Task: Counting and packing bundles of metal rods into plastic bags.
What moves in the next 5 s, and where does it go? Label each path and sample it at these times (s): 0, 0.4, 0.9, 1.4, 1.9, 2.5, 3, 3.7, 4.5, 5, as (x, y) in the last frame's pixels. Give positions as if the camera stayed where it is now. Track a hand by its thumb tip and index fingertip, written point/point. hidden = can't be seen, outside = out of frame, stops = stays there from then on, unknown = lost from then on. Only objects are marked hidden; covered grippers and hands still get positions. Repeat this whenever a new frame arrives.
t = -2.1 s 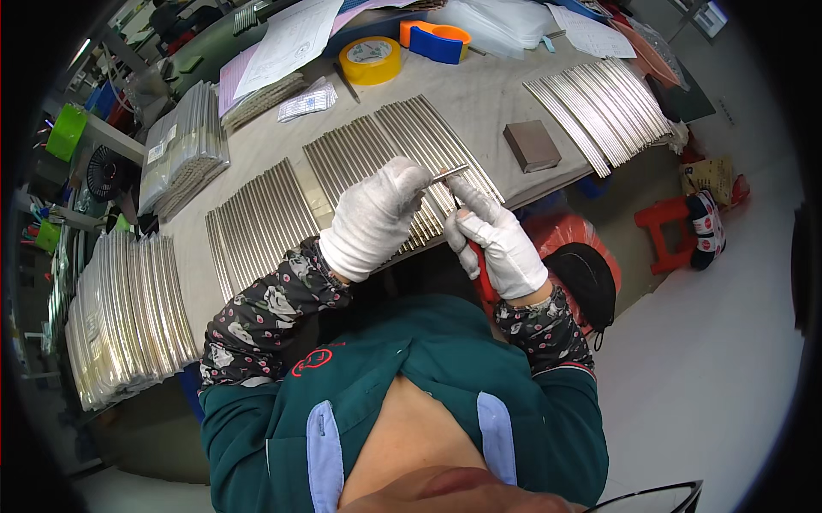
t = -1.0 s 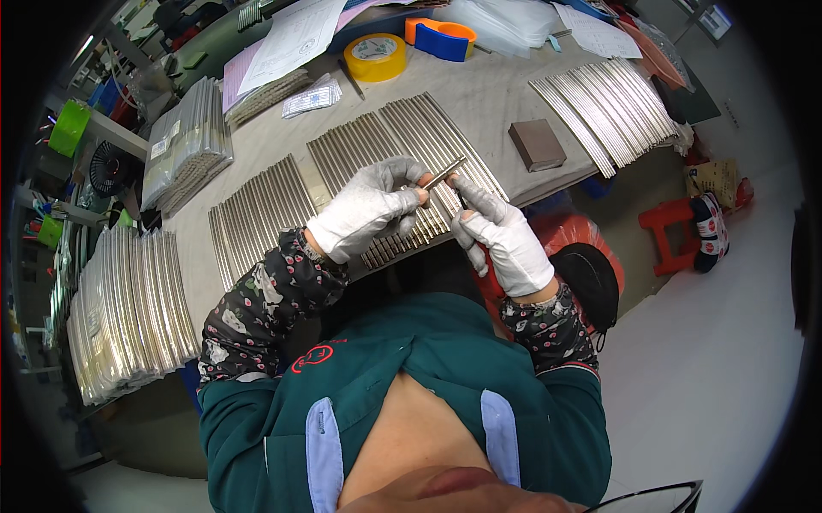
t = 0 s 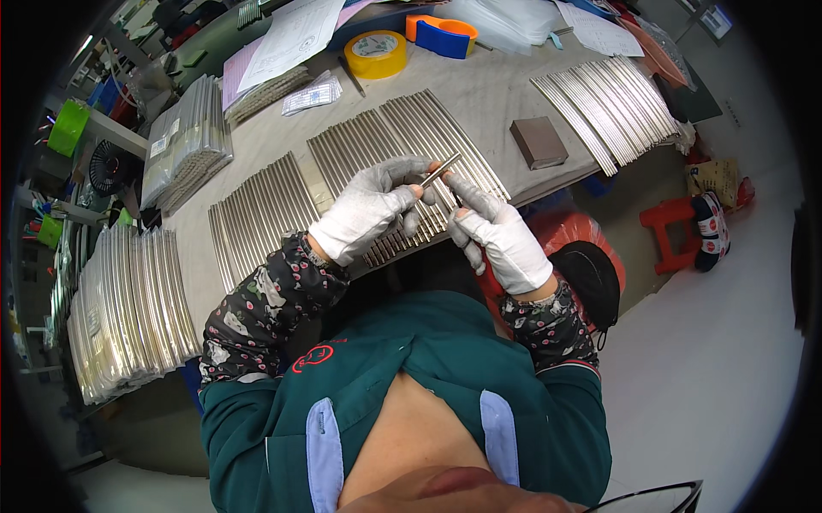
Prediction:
red utility knife: (478, 249) (469, 272) (470, 274) (462, 270) (482, 271) (506, 271) (493, 303) (503, 283) (573, 245) (503, 311)
single metal rod: (433, 177) (426, 201) (424, 200) (415, 198) (413, 209) (433, 206) (455, 225) (470, 217) (405, 203) hidden
row of metal rods: (356, 171) (356, 171) (356, 171) (356, 171) (356, 171) (356, 171) (356, 171) (356, 171) (356, 171) (422, 224)
left hand: (422, 188)/(434, 166) (412, 215)/(426, 190) (412, 215)/(426, 189) (405, 212)/(409, 196) (401, 214)/(413, 208) (421, 215)/(428, 201) (437, 238)/(447, 209) (461, 235)/(462, 219) (426, 249)/(422, 244) (417, 239)/(421, 175)
right hand: (457, 209)/(445, 181) (448, 234)/(437, 201) (446, 231)/(436, 201) (438, 226)/(431, 197) unknown

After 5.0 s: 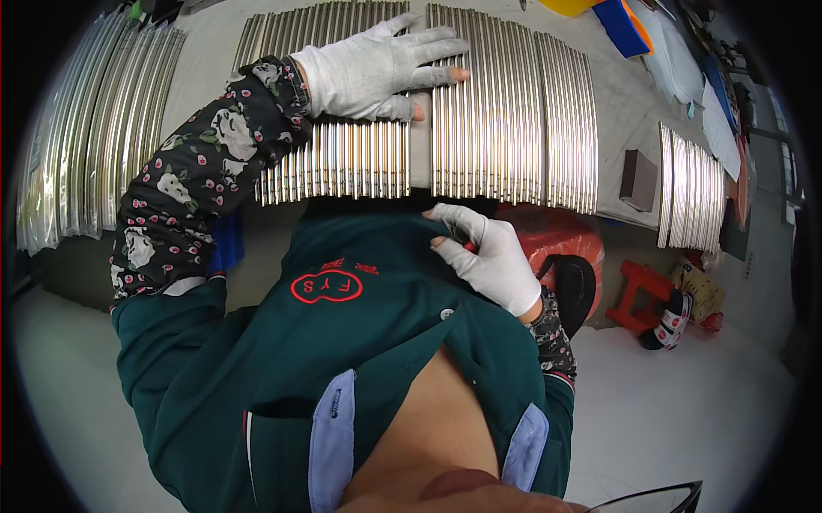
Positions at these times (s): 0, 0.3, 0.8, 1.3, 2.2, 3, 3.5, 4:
red utility knife: (467, 245) (466, 240) (472, 249) (462, 247) (458, 242) (469, 231) (512, 249) (522, 239)
row of metal rods: (437, 113) (436, 116) (434, 121) (418, 122) (408, 117) (406, 116) (400, 113) (395, 112)
right hand: (436, 243)/(432, 212) (432, 239)/(428, 202) (443, 247)/(437, 220) (434, 247)/(430, 224) (427, 238)/(425, 216) (442, 227)/(439, 207) (485, 242)/(485, 219) (498, 227)/(500, 209)

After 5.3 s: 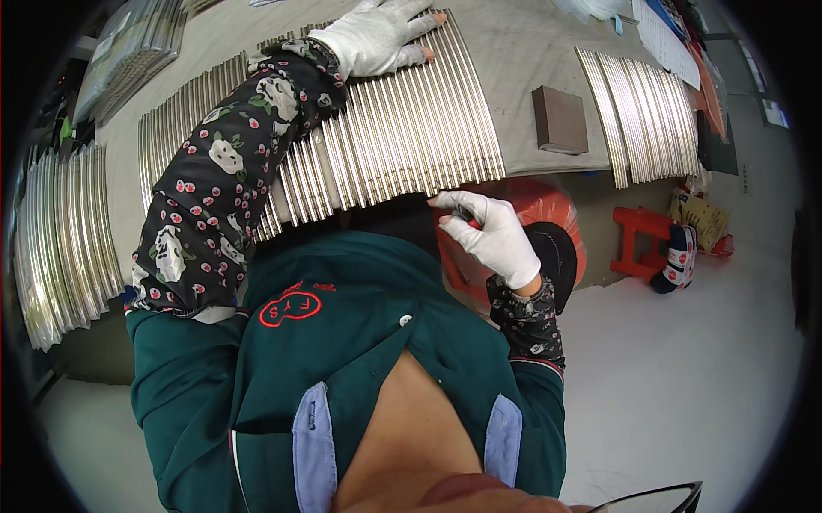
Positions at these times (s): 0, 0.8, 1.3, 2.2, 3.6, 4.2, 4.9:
red utility knife: (470, 223) (473, 230) (395, 239) (397, 218) (355, 239) (303, 253) (297, 262)
row of metal rods: (334, 128) hidden hidden (367, 102) (334, 98) stops
right hand: (443, 221)/(436, 204) (438, 235)/(430, 213) (364, 255)/(341, 229) (369, 241)/(341, 211) (332, 264)/(304, 242) (294, 277)/(252, 244) (282, 284)/(245, 249)

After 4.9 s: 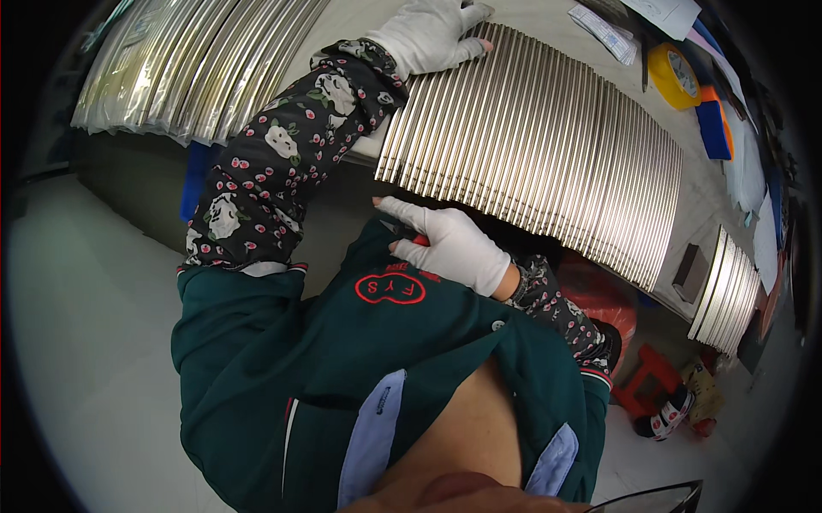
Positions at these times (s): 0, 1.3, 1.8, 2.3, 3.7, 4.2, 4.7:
red utility knife: (419, 240) (481, 257) (696, 236) (708, 218) stops
row of metal rods: (527, 132) (525, 135) (536, 138) (525, 129) (538, 147) stops
left hand: (504, 69)/(515, 32) (479, 118)/(529, 75) (473, 213)/(529, 171) (410, 138)/(432, 75) (384, 133)/(406, 74) (377, 124)/(400, 66) (404, 138)/(430, 77)
right hand: (396, 249)/(382, 199) (455, 264)/(443, 224) (688, 213)/(701, 188) (639, 204)/(670, 170) unknown

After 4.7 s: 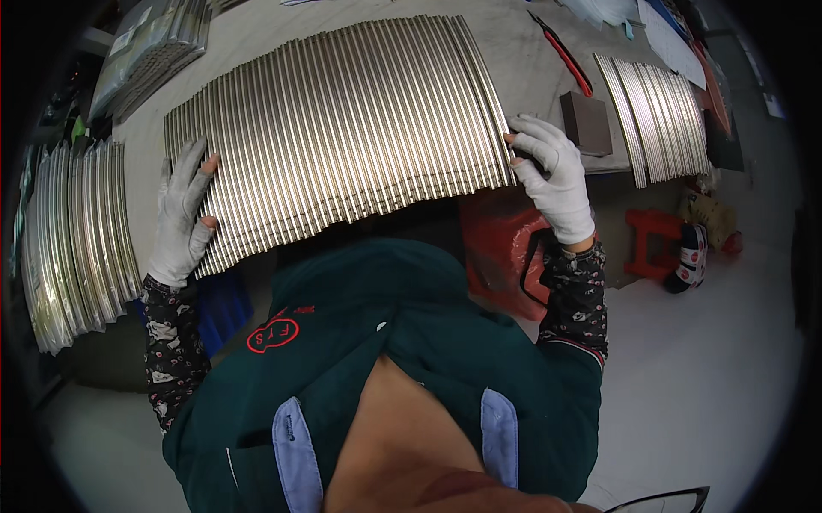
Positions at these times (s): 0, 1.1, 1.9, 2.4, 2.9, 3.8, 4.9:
row of metal rods: (338, 131) (339, 133) (333, 134) (329, 136) (327, 139) (318, 140) (301, 139)
left hand: (217, 222)/(214, 153) (204, 218)/(198, 150) (204, 219)/(198, 149) (203, 218)/(200, 149) (203, 216)/(204, 149) (210, 214)/(207, 148) (186, 223)/(193, 139)
right hand: (514, 158)/(512, 137) (504, 174)/(501, 150) (482, 191)/(477, 164) (468, 201)/(461, 172) (457, 205)/(442, 175) (428, 215)/(405, 184) (392, 229)/(361, 197)

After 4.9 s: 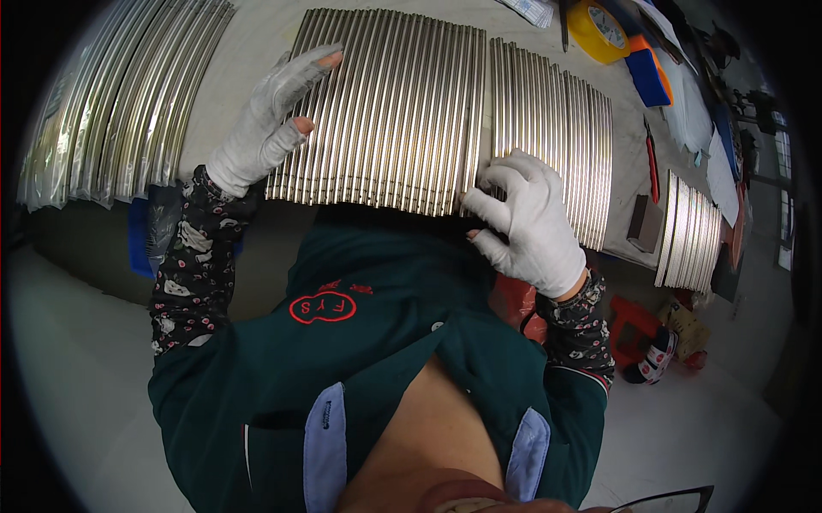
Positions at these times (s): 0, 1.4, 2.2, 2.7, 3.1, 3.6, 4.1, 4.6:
row of metal rods: (447, 122) (435, 115) (419, 109) (409, 102) (402, 99) (397, 98) (403, 89) (444, 96)
left hand: (306, 135)/(334, 55) (298, 122)/(334, 45) (271, 108)/(324, 35) (259, 102)/(321, 32) (260, 101)/(324, 31) (264, 102)/(318, 31) (258, 101)/(319, 29) (370, 185)/(405, 104)
right hand: (481, 239)/(477, 202) (433, 227)/(416, 181) (394, 214)/(379, 166) (378, 209)/(351, 157) (355, 201)/(331, 153) (330, 197)/(314, 151) (310, 203)/(292, 150) (439, 196)/(447, 120)

